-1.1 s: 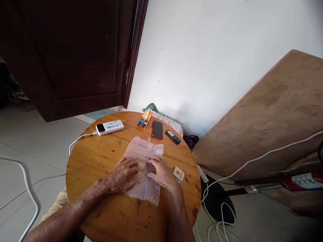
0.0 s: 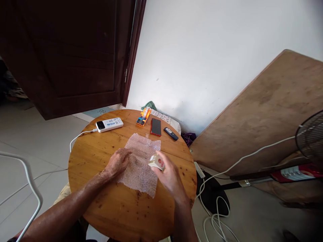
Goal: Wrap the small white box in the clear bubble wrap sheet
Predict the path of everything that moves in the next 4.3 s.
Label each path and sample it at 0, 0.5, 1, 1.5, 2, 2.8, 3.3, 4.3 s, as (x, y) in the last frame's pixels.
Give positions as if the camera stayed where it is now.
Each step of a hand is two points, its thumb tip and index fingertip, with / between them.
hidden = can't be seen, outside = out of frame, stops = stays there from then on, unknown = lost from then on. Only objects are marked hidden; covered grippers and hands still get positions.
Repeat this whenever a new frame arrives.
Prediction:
small white box with red logo: (156, 163) (142, 160) (141, 160) (141, 160) (141, 160) (141, 160) (145, 161) (142, 161)
clear bubble wrap sheet: (141, 164) (141, 164) (141, 164) (140, 160) (139, 159) (142, 154) stops
left hand: (125, 159)/(132, 154) (125, 157)/(132, 153) (125, 157)/(133, 155) (126, 158)/(133, 155) (130, 155)/(133, 154) (131, 158)/(132, 145) (141, 159)/(143, 154) (138, 157)/(141, 158)
right hand: (155, 166)/(155, 151) (144, 168)/(141, 153) (144, 167)/(140, 153) (144, 173)/(142, 160) (147, 174)/(143, 179) (152, 158)/(154, 164) (152, 156)/(154, 163) (152, 161)/(154, 164)

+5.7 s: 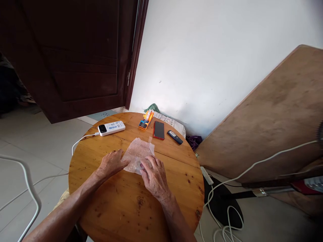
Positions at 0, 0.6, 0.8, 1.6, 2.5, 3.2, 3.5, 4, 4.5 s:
clear bubble wrap sheet: (139, 155) (145, 153) (146, 152) (149, 158) (149, 159) (147, 154) stops
left hand: (127, 160)/(123, 158) (139, 164)/(141, 161) (141, 168)/(145, 162) (141, 170)/(145, 169) (141, 171)/(145, 173) (143, 171)/(150, 170) (144, 170)/(147, 174) (141, 171)/(144, 173) (143, 167)/(142, 167)
right hand: (143, 170)/(139, 161) (142, 169)/(137, 161) (144, 169)/(144, 154) (150, 165)/(150, 158) (152, 168)/(156, 172) (150, 161)/(156, 153) (150, 167)/(151, 157) (147, 172)/(150, 161) (144, 172)/(146, 154)

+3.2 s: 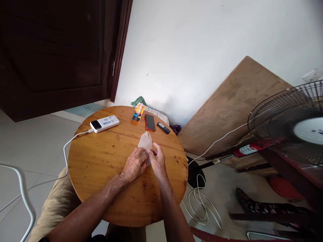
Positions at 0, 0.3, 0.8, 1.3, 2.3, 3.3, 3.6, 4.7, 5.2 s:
clear bubble wrap sheet: (145, 145) (145, 145) (146, 146) (146, 146) (147, 148) (146, 145) (146, 144) (143, 161) (143, 160)
left hand: (143, 161)/(149, 158) (145, 159)/(147, 162) (143, 160)/(146, 162) (144, 157)/(143, 157) (142, 160)/(148, 150) (143, 160)/(150, 155) (143, 159)/(150, 154) (138, 163)/(145, 153) (142, 159)/(142, 157)
right hand: (149, 151)/(152, 143) (151, 156)/(149, 148) (150, 160)/(150, 151) (145, 161)/(146, 146) (157, 146)/(151, 147) (147, 140)/(147, 140) (147, 139)/(147, 138) (148, 166)/(143, 162) (146, 168)/(144, 156)

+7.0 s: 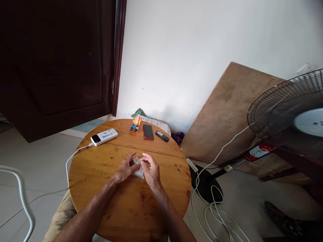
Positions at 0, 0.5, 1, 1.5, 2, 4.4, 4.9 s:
left hand: (140, 165)/(136, 153) (136, 163)/(136, 154) (136, 161)/(136, 154) (137, 161)/(136, 155) (136, 159)/(135, 155) unknown
right hand: (143, 162)/(142, 155) (142, 171)/(136, 164) (140, 178)/(135, 164) (141, 179)/(134, 167) (144, 187)/(143, 172) (146, 177)/(146, 171) (148, 178)/(146, 174)

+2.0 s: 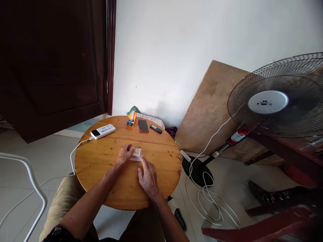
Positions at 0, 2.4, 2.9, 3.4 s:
right hand: (142, 169)/(140, 157) (143, 162)/(143, 157) (145, 163)/(144, 160) (146, 162)/(144, 160)

